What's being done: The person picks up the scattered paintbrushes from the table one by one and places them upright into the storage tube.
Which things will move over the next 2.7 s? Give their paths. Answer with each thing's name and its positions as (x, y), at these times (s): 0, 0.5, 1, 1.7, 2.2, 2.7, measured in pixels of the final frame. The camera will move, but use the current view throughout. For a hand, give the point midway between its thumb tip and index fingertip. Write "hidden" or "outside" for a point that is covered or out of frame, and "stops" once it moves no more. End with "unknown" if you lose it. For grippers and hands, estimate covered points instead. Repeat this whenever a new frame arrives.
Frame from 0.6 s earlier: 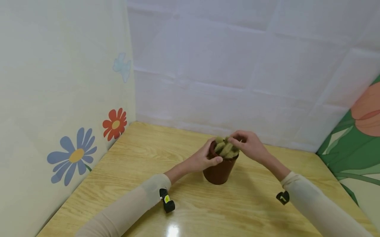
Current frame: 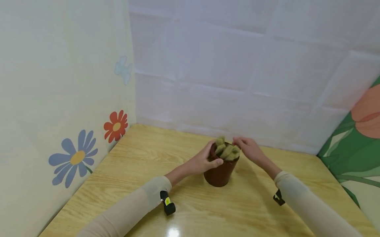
paintbrush with yellow-orange handle: hidden hidden hidden (239, 162) (239, 145) hidden

